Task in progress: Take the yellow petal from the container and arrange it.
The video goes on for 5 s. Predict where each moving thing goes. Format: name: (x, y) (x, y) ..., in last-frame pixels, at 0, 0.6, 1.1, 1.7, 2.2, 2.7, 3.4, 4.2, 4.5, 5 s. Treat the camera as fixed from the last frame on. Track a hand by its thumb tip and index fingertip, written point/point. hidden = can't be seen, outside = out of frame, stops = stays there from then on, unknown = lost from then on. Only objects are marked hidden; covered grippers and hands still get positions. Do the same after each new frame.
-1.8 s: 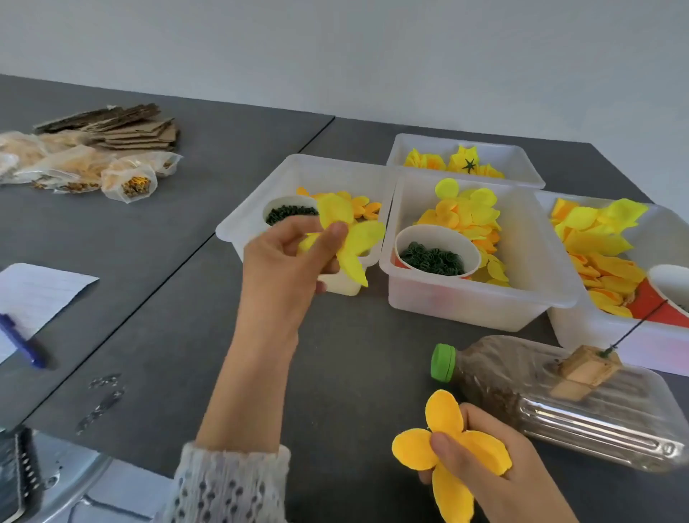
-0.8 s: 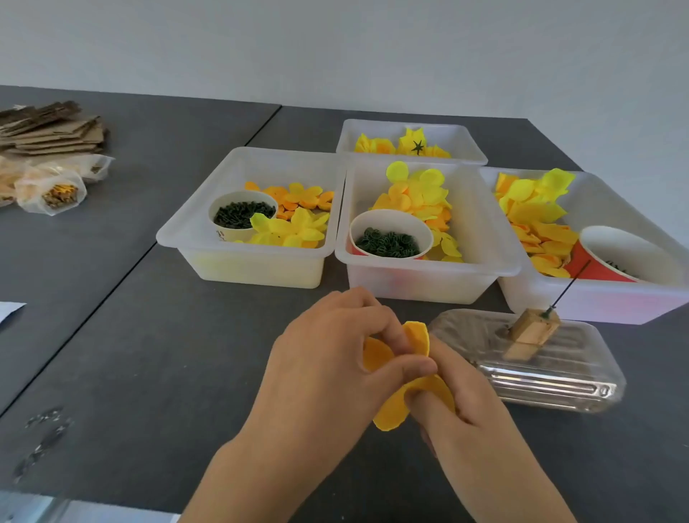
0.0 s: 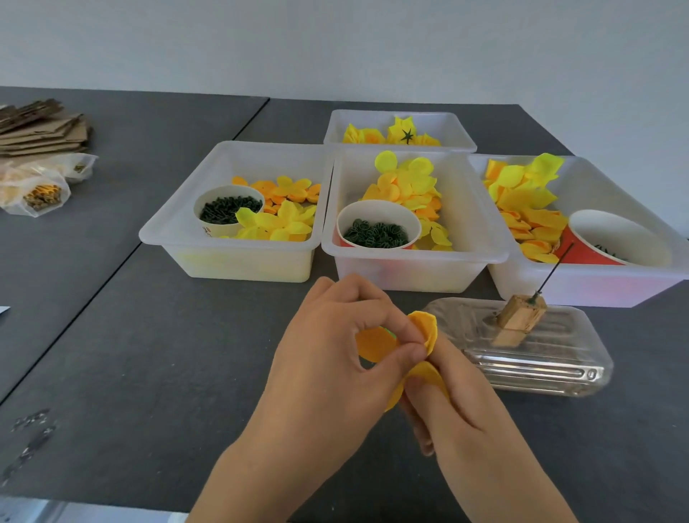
stack of orange four-lobed petals: (409, 358) (420, 367) (431, 371) (407, 353) (413, 354) (465, 332) (430, 341) (405, 382) (398, 346) (391, 340)
yellow four-lobed fabric petal: hidden hidden hidden (389, 364) (372, 362) (368, 357) (365, 384) (277, 222) stops
left hand: (434, 351)/(425, 351) (410, 347)/(411, 350) (415, 380)/(413, 378) (429, 351)/(402, 365) (396, 341)/(382, 381) (369, 376)/(346, 379) (408, 370)/(397, 371) (289, 214)/(253, 181) (375, 279)/(385, 267) (416, 359)/(387, 340)
right hand: (391, 359)/(370, 351) (427, 334)/(400, 355) (448, 337)/(436, 383) (394, 364)/(406, 375) (394, 354)/(404, 355) (461, 315)/(432, 324) (410, 338)/(429, 342) (394, 381)/(390, 376) (404, 355)/(398, 362) (408, 347)/(387, 331)

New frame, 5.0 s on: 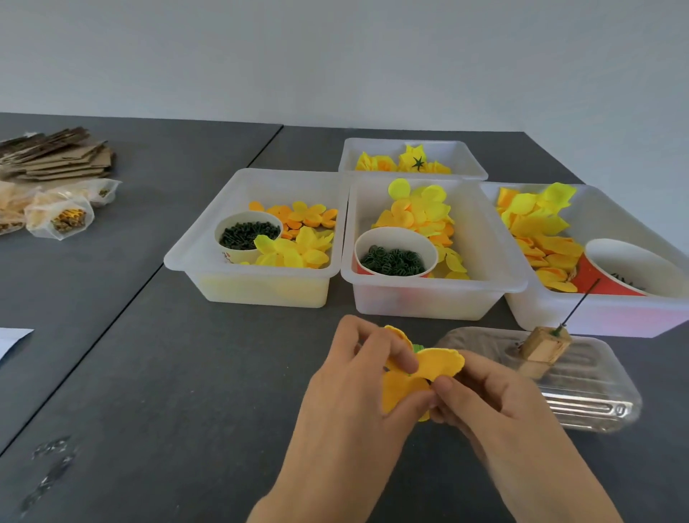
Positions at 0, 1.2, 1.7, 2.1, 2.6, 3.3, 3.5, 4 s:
stack of orange four-lobed petals: (418, 373) (417, 425) (418, 417) (411, 403) (438, 440) (414, 431) (417, 433) (428, 442)
left hand: (443, 394)/(415, 374) (445, 377)/(441, 371) (435, 374)/(434, 378) (433, 379)/(430, 389) (433, 406)/(435, 415) (447, 396)/(422, 398) (434, 401)/(420, 390) (431, 407)/(424, 417)
right hand: (436, 382)/(413, 363) (431, 385)/(405, 375) (425, 386)/(408, 357) (431, 390)/(398, 360) (438, 390)/(427, 427) (419, 434)/(401, 387) (435, 445)/(404, 392) (423, 408)/(415, 402)

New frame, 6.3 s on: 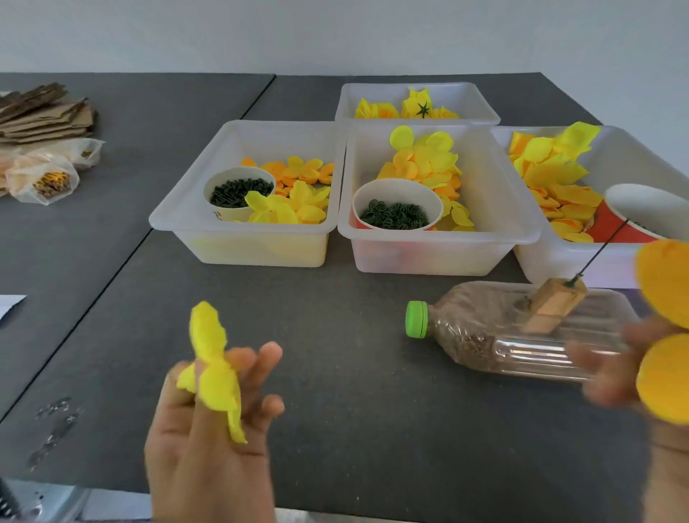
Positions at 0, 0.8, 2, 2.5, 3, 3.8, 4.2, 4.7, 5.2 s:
stack of orange four-lobed petals: hidden (445, 360) (427, 393) (424, 399) (456, 386) (456, 390) (454, 379) (456, 388) (518, 389)
yellow four-lobed fabric petal: (212, 369) (291, 204) stops
yellow four-lobed fabric petal: hidden hidden hidden hidden hidden (449, 360) (392, 361) (386, 373) (218, 287)
left hand: (197, 344)/(221, 344) (330, 171)/(335, 148) (478, 389)/(454, 370) (476, 384)/(458, 377) (456, 376)/(445, 371) (455, 384)/(447, 383) (414, 353)/(412, 369) (412, 368)/(391, 404) (182, 259)/(196, 294)

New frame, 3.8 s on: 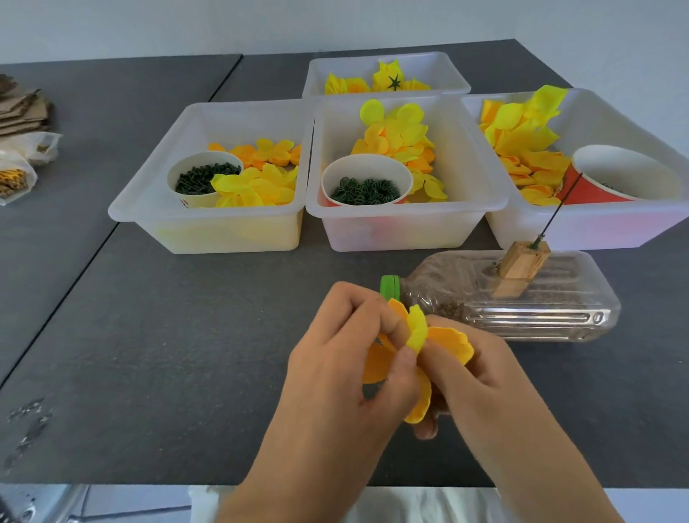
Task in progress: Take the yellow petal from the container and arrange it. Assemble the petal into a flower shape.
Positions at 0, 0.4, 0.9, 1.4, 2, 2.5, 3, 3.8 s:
stack of orange four-lobed petals: (420, 356) (416, 346) (418, 354) (465, 346) (311, 58) hidden hidden hidden
yellow four-lobed fabric petal: (416, 329) (356, 334) (349, 346) (167, 271) (259, 179) stops
plastic bottle with green cap, wooden block and wire: (509, 295) (509, 295) (509, 295) (509, 295) (509, 295) (509, 295) (506, 297) (249, 298)
left hand: (416, 350)/(409, 350) (372, 323)/(374, 339) (368, 336)/(352, 374) (121, 243)/(146, 280) (215, 141)/(205, 132) (250, 133)/(262, 137) (423, 238)/(421, 236) (251, 318)/(158, 233)
right hand: (407, 331)/(399, 371) (437, 323)/(421, 346) (391, 326)/(390, 344) (390, 290)/(375, 330) (290, 65)/(296, 80) outside (536, 328)/(564, 235) (272, 307)/(317, 220)

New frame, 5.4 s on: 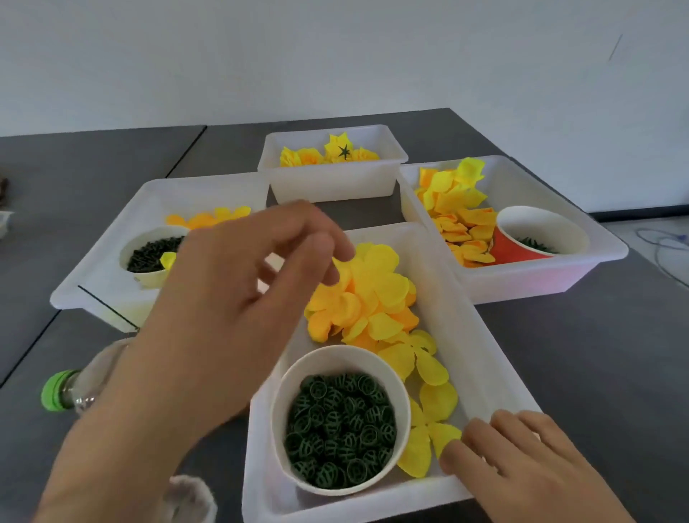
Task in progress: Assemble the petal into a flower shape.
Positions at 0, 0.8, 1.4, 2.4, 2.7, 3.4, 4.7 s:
white plastic bin with petals and a cup of green cage pieces: (388, 372) (375, 360) stops
stack of orange five-lobed petals: hidden (339, 280) (347, 236) (349, 257) (356, 269) (357, 273) (356, 234)
bunch of yellow five-lobed petals: (371, 283) (385, 276) (391, 274) hidden hidden hidden (437, 215)
left hand: (330, 232)/(361, 264) (295, 216)/(327, 226) (325, 227)/(330, 229) (339, 223)/(360, 249) (346, 234)/(360, 261) (346, 237)/(361, 258) (332, 223)/(346, 220)
right hand: (476, 446)/(480, 490) (334, 265)/(337, 279) (374, 228)/(376, 237) (340, 257)/(350, 244) (346, 248)/(355, 249) (348, 259)/(358, 247) (480, 217)/(469, 218)

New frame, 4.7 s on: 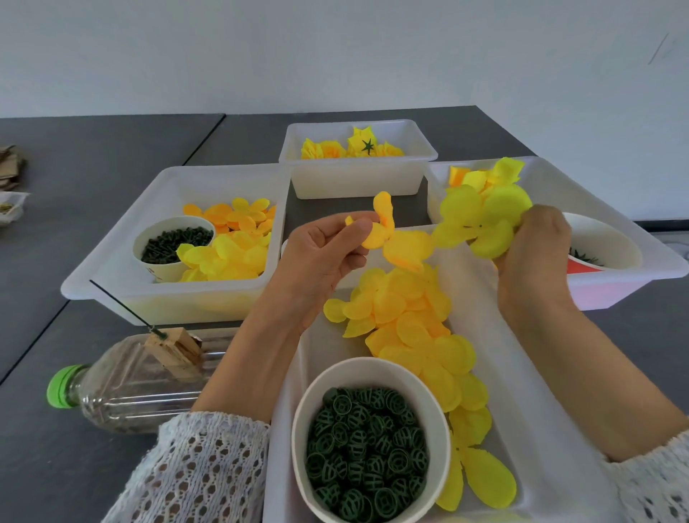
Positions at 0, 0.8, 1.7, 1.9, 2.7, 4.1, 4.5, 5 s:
stack of orange five-lobed petals: (390, 235) (383, 252) (367, 244) (350, 238) (390, 252) (435, 266) (455, 272) (453, 297)
bunch of yellow five-lobed petals: (482, 218) (444, 373) (444, 373) hidden hidden hidden hidden hidden
yellow five-lobed fabric petal: hidden hidden (470, 301) (447, 364) (444, 369) (444, 369) (444, 369) hidden
yellow five-lobed fabric petal: hidden hidden hidden hidden hidden hidden (349, 236) (458, 385)
left hand: (365, 222)/(379, 218) (349, 207)/(378, 231) (324, 198)/(364, 222) (303, 197)/(346, 215) (351, 230)/(374, 238) (450, 278)/(420, 276) (320, 233)/(310, 247) (468, 310)/(475, 261)
right hand: (526, 222)/(516, 223) (382, 277)/(376, 231) (485, 298)/(506, 310) (471, 337)/(471, 346) (411, 251)/(403, 261) (428, 278)/(427, 290) (478, 283)/(467, 295) (464, 310)/(457, 326)

